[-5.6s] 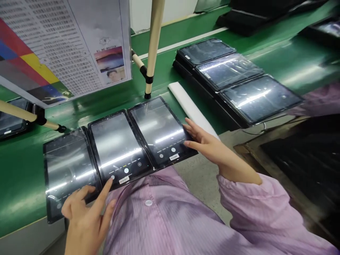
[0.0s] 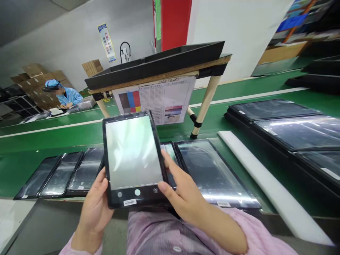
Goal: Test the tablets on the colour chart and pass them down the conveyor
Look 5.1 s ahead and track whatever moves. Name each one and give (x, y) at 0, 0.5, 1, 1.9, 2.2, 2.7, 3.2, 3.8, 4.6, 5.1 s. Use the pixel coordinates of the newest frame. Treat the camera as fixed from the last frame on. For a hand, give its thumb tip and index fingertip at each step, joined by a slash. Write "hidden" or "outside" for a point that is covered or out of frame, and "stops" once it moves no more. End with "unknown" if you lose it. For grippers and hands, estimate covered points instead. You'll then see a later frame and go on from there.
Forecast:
black tablet with white label: (134, 159) (150, 148) (151, 148) (142, 168) (132, 172) (123, 176) (112, 178) stops
black tablet with white label: (170, 157) (170, 157) (170, 157) (170, 157) (170, 157) (170, 157) (160, 167) (175, 204) (141, 164) (142, 160)
left hand: (107, 177)/(108, 164) (142, 184)/(117, 160) (151, 183)/(117, 161) (119, 180)/(116, 169) (106, 182)/(105, 171) (107, 171)/(110, 169) (122, 211)/(125, 215) unknown
right hand: (160, 181)/(160, 150) (175, 155)/(164, 153) (174, 154)/(160, 152) (164, 159)/(163, 130) (161, 146)/(159, 128) (161, 138)/(168, 145) (167, 127)/(166, 134) (194, 153)/(194, 135) (180, 136)/(158, 140) (178, 134)/(151, 133)

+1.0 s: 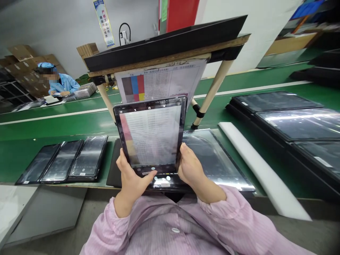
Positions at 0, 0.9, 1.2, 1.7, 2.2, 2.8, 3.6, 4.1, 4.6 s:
black tablet with white label: (152, 137) (145, 155) (133, 159) (125, 162) (118, 164) stops
black tablet with white label: (165, 181) (165, 181) (165, 181) (165, 181) (165, 153) (187, 183) (151, 146) (151, 142) (152, 141)
left hand: (154, 169)/(120, 148) (123, 166)/(119, 156) (110, 167)/(108, 158) (109, 158)/(112, 156) (125, 195)/(127, 198) unknown
right hand: (179, 141)/(164, 140) (172, 144)/(171, 115) (168, 132)/(164, 115) (164, 127)/(170, 134) (172, 115)/(170, 123) (204, 138)/(202, 121) (191, 120)/(164, 126) (189, 118)/(157, 119) (189, 117)/(161, 116)

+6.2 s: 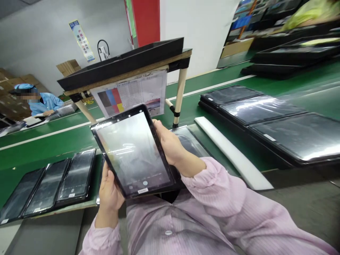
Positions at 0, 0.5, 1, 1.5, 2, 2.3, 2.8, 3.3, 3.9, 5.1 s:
black tablet with white label: (135, 152) (146, 160) (150, 165) (156, 160) stops
black tablet with white label: (189, 144) (189, 144) (192, 156) (192, 157) (191, 159) (145, 146) (131, 140) (133, 141) (131, 141) (202, 152)
left hand: (109, 168)/(106, 157) (120, 172)/(115, 163) (133, 161)/(130, 155) (138, 160)/(132, 155) (153, 179)/(154, 161) (125, 171)/(123, 159) (133, 174)/(109, 166) (137, 170)/(111, 165) (137, 170)/(110, 166) (183, 159)/(172, 148)
right hand: (155, 118)/(145, 128) (163, 116)/(167, 132) (192, 133)/(189, 134) unknown

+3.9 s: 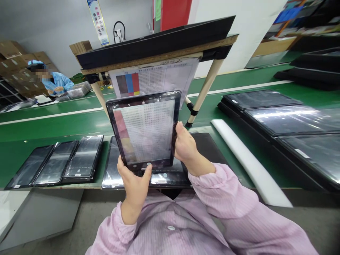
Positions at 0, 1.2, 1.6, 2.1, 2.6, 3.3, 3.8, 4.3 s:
black tablet with white label: (112, 164) (112, 164) (112, 164) (112, 164) (112, 164) (112, 164) (112, 164) (121, 165)
black tablet with white label: (167, 177) (167, 177) (167, 177) (167, 177) (167, 177) (167, 177) (167, 177) (175, 143)
black tablet with white label: (146, 132) (221, 156) (213, 157) (206, 156) stops
black tray: (205, 149) (205, 149) (205, 149) (205, 149) (205, 149) (205, 149) (205, 149) (176, 145)
left hand: (148, 163)/(120, 154) (204, 161)/(189, 147) (197, 182)/(196, 161) (157, 157)/(157, 149) (122, 159)/(122, 153) (129, 164)/(133, 157) unknown
right hand: (177, 120)/(159, 119) (260, 121)/(231, 120) (236, 128)/(223, 124) (211, 155)/(199, 150) (208, 162)/(196, 145) (188, 159)/(180, 152) (229, 154)/(219, 155) (230, 151)/(221, 146)

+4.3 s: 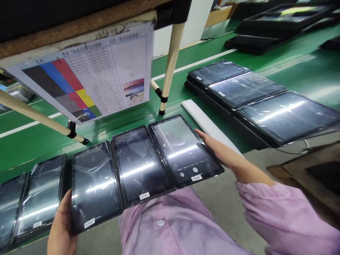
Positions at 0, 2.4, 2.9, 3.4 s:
black tray of three tablets: (19, 202) hidden outside outside
left hand: (67, 201)/(71, 191) (194, 115)/(194, 117) (61, 215)/(55, 216) (29, 231)/(40, 224)

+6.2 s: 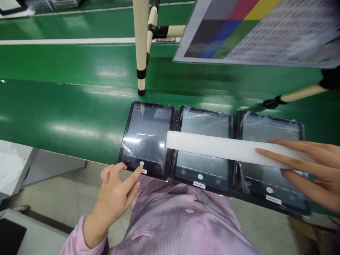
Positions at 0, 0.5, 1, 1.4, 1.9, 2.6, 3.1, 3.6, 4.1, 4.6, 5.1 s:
white foam strip: (239, 150) (240, 149) (242, 148) (336, 177) (332, 175) outside (320, 180) (309, 183) outside outside outside
left hand: (133, 180)/(141, 170) (128, 183)/(135, 168) (158, 179)/(164, 171) (201, 181)/(207, 176) (205, 191)/(209, 183) (232, 201)/(242, 195) (206, 198)/(210, 186) (206, 209)/(212, 206) (284, 212)/(301, 205) (267, 210)/(283, 204) (220, 198)/(232, 193)

